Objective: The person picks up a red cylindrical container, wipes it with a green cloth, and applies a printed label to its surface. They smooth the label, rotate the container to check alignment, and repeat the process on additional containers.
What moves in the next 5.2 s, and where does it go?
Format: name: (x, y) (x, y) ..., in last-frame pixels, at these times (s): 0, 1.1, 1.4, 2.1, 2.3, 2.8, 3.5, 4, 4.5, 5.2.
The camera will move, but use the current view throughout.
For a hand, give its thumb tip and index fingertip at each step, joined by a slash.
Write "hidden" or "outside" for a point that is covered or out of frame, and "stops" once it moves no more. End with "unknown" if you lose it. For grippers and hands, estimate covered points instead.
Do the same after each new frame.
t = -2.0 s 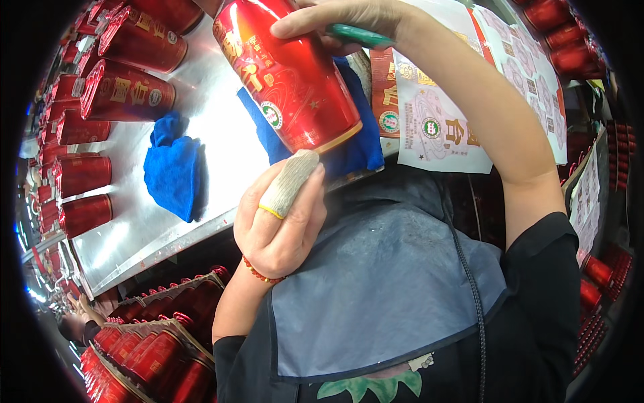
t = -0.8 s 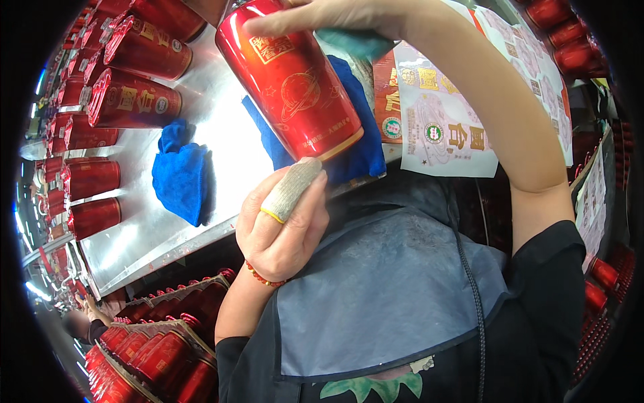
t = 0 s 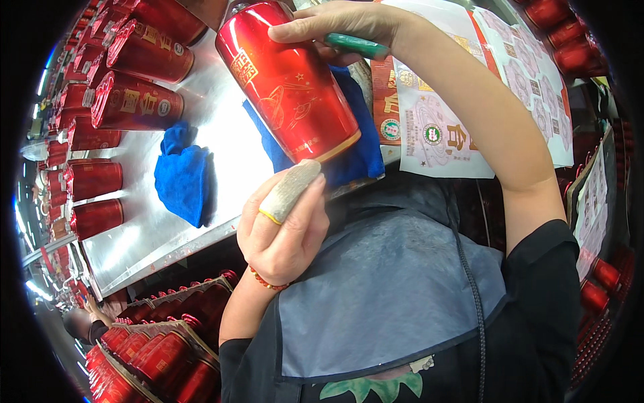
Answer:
green scraper pad: (356, 45) (375, 122) (374, 122) (375, 124) (377, 126) (383, 124) (364, 46) (358, 34) (367, 28) (353, 40)
left hand: (308, 196)/(315, 174) (323, 148)/(240, 93) unknown
right hand: (273, 43)/(267, 53) (284, 107)/(307, 73) (283, 108)/(309, 70) (284, 111)/(309, 68) (285, 110)/(307, 70) (286, 108)/(308, 70) (284, 38)/(280, 49) (279, 25)/(271, 39) (278, 44)/(280, 42) (269, 49)/(260, 43)

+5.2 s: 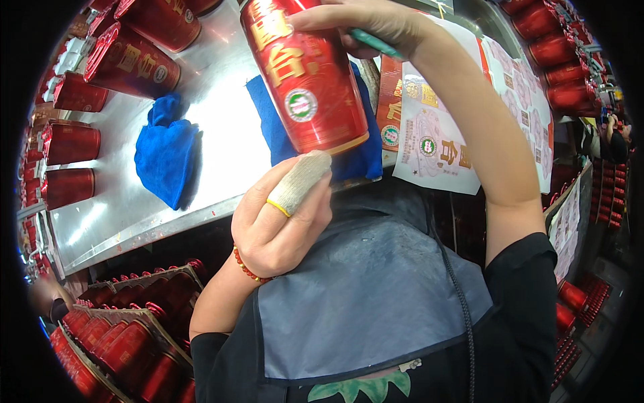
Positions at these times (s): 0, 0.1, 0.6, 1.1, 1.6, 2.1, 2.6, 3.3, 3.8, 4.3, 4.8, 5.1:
red bottle: (304, 73) (302, 75) (302, 72) (305, 75) (304, 72) (305, 71) (304, 74) (306, 71) (292, 80) (278, 122) (546, 316) (600, 237)
green scraper pad: (375, 43) (365, 64) (364, 67) (374, 55) (376, 52) (378, 53) (395, 49) (369, 74) (358, 38) (371, 32) (559, 347) (590, 286)
left hand: (310, 186)/(326, 170) (310, 187)/(326, 172) (322, 185)/(339, 172) (296, 189)/(312, 170) (340, 187)/(363, 167) (328, 190)/(338, 175) (329, 144)/(311, 89) (335, 179)/(355, 168) (297, 156)/(256, 106) (324, 203)/(225, 66) (453, 378)/(537, 251) (488, 242)/(492, 141)
right hand: (294, 31)/(279, 25) (261, 49)/(266, 18) (269, 37)/(281, 13) (284, 31)/(273, 19) (294, 26)/(281, 18) (284, 25)/(298, 29) outside/(319, 27) (264, 53)/(274, 12) (287, 4)/(288, 31) outside/(301, 27) (588, 305)/(591, 268) (619, 255)/(617, 252)

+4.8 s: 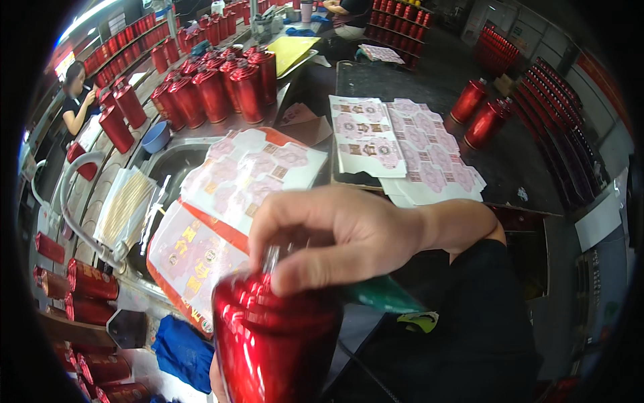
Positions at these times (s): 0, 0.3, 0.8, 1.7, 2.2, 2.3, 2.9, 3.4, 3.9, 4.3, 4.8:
red bottle: (277, 343) (362, 100) (428, 87) hidden hidden hidden hidden hidden hidden hidden hidden
green scraper pad: (380, 295) (426, 111) (434, 77) (91, 186) (70, 218) (72, 208) (61, 305) (56, 300) (64, 307) (86, 325) (188, 313)
red bottle: hidden hidden hidden hidden hidden hidden hidden hidden (112, 359) (178, 336) (166, 360)
left hand: outside/(238, 319) (240, 338)/(201, 288) (171, 361)/(156, 341) (192, 402)/(178, 394) (200, 400)/(180, 398) (200, 401)/(180, 399) (194, 394)/(174, 389) (198, 399)/(179, 392) outside/(162, 400) outside/(120, 348) (149, 353)/(140, 346)
right hand: (277, 290)/(252, 265) (386, 60)/(392, 57) (431, 59)/(439, 63) (64, 210)/(68, 194) (54, 229)/(53, 205) (56, 222)/(55, 197) unknown

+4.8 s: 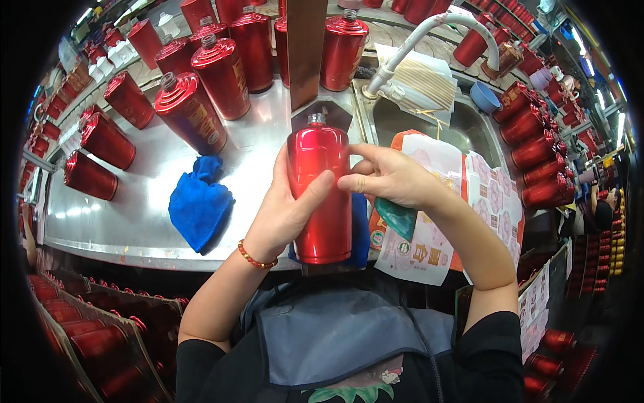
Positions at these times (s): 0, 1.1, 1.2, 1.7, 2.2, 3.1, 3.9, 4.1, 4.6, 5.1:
green scraper pad: (396, 217) (483, 210) (473, 209) (473, 173) (468, 159) (429, 210) (384, 175) (383, 175) (382, 176) (395, 256)
red bottle: (321, 193) (327, 181) (322, 183) (321, 182) (324, 182) (327, 183) stops
printed label with gold characters: (432, 179) (432, 179) (430, 177) (425, 167) (430, 159) (356, 203) (339, 178) stops
left hand: (329, 173)/(306, 141) (313, 163)/(315, 151) (307, 165)/(312, 153) (304, 167)/(306, 154) (310, 172)/(313, 156) (298, 159)/(315, 143) (340, 205)/(297, 150) (340, 208)/(297, 150) (336, 205)/(295, 149) (306, 208)/(298, 176)
right hand: (338, 183)/(337, 156) (456, 188)/(463, 173) (450, 189)/(458, 168) (445, 163)/(444, 143) (443, 141)/(443, 139) (385, 164)/(376, 157) (340, 134)/(337, 130) (338, 135)/(336, 132) (339, 130)/(335, 119) (351, 216)/(354, 175)

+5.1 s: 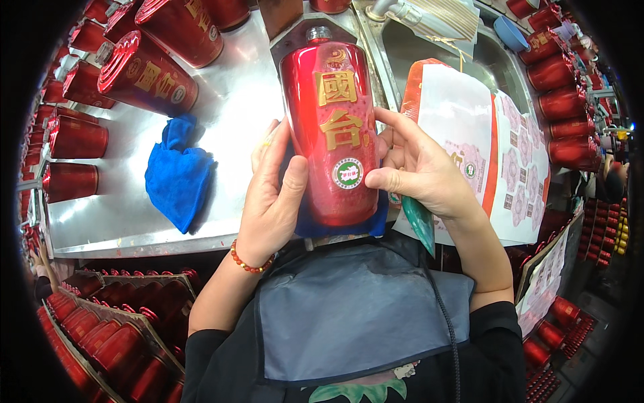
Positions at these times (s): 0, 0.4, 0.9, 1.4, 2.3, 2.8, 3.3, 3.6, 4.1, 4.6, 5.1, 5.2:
green scraper pad: (419, 222) (420, 212) (413, 216) (418, 209) (420, 214) (412, 213) (409, 207) (405, 190) (414, 143) (417, 140) (427, 140) (379, 191)
printed label with gold characters: (340, 123) (337, 120) (329, 118) (330, 117) (332, 116) (335, 120) (330, 120) (326, 120) (328, 119) (330, 117) (344, 111) (347, 112)
left hand: (303, 163)/(290, 122) (278, 156)/(284, 124) (280, 150)/(282, 121) (293, 152)/(293, 116) (299, 152)/(295, 111) (303, 53)/(287, 45) (320, 45)/(300, 40) (283, 78)/(291, 61) (309, 163)/(278, 112) (315, 162)/(282, 110) (347, 206)/(290, 97) (349, 203)/(290, 98)
right hand: (363, 173)/(362, 115) (364, 168)/(360, 118) (359, 171)/(353, 125) (366, 166)/(356, 126) (367, 176)/(357, 126) (358, 167)/(356, 119) (358, 159)/(351, 119) (356, 126)/(343, 108) (425, 120)/(400, 103) (403, 150)/(398, 131) (413, 156)/(412, 130) (391, 195)/(382, 176)

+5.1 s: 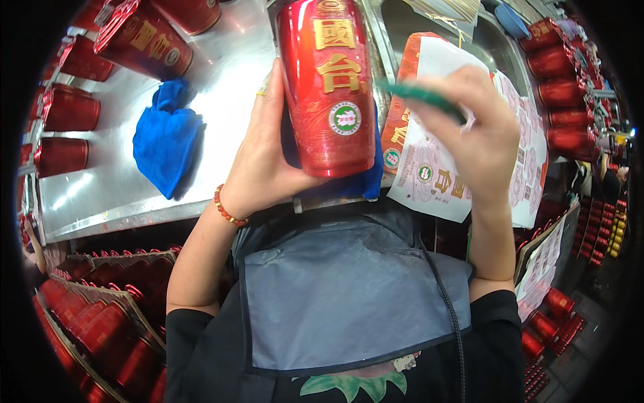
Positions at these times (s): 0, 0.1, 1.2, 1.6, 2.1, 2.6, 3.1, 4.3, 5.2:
green scraper pad: (425, 99) (375, 147) (341, 194) (395, 75) (401, 3) (408, 21) (385, 93) (385, 73) (361, 3)
printed label with gold characters: (339, 71) (342, 71) (375, 75) (356, 74) (345, 86) (335, 84) (332, 88) (333, 86) (335, 79)
left hand: (340, 171)/(284, 54) (343, 167)/(284, 54) (346, 150)/(288, 54) (340, 167)/(282, 61) (341, 177)/(287, 66) (304, 81)/(263, 27) (312, 38)/(298, 13) (315, 19)/(318, 8) (346, 99)/(279, 17)
right hand: (410, 115)/(409, 87) (387, 154)/(378, 128) (375, 178)/(334, 150) (373, 114)/(367, 89) (375, 32)/(374, 9) outside (337, 38)/(370, 47) (333, 23)/(363, 35) (362, 21)/outside

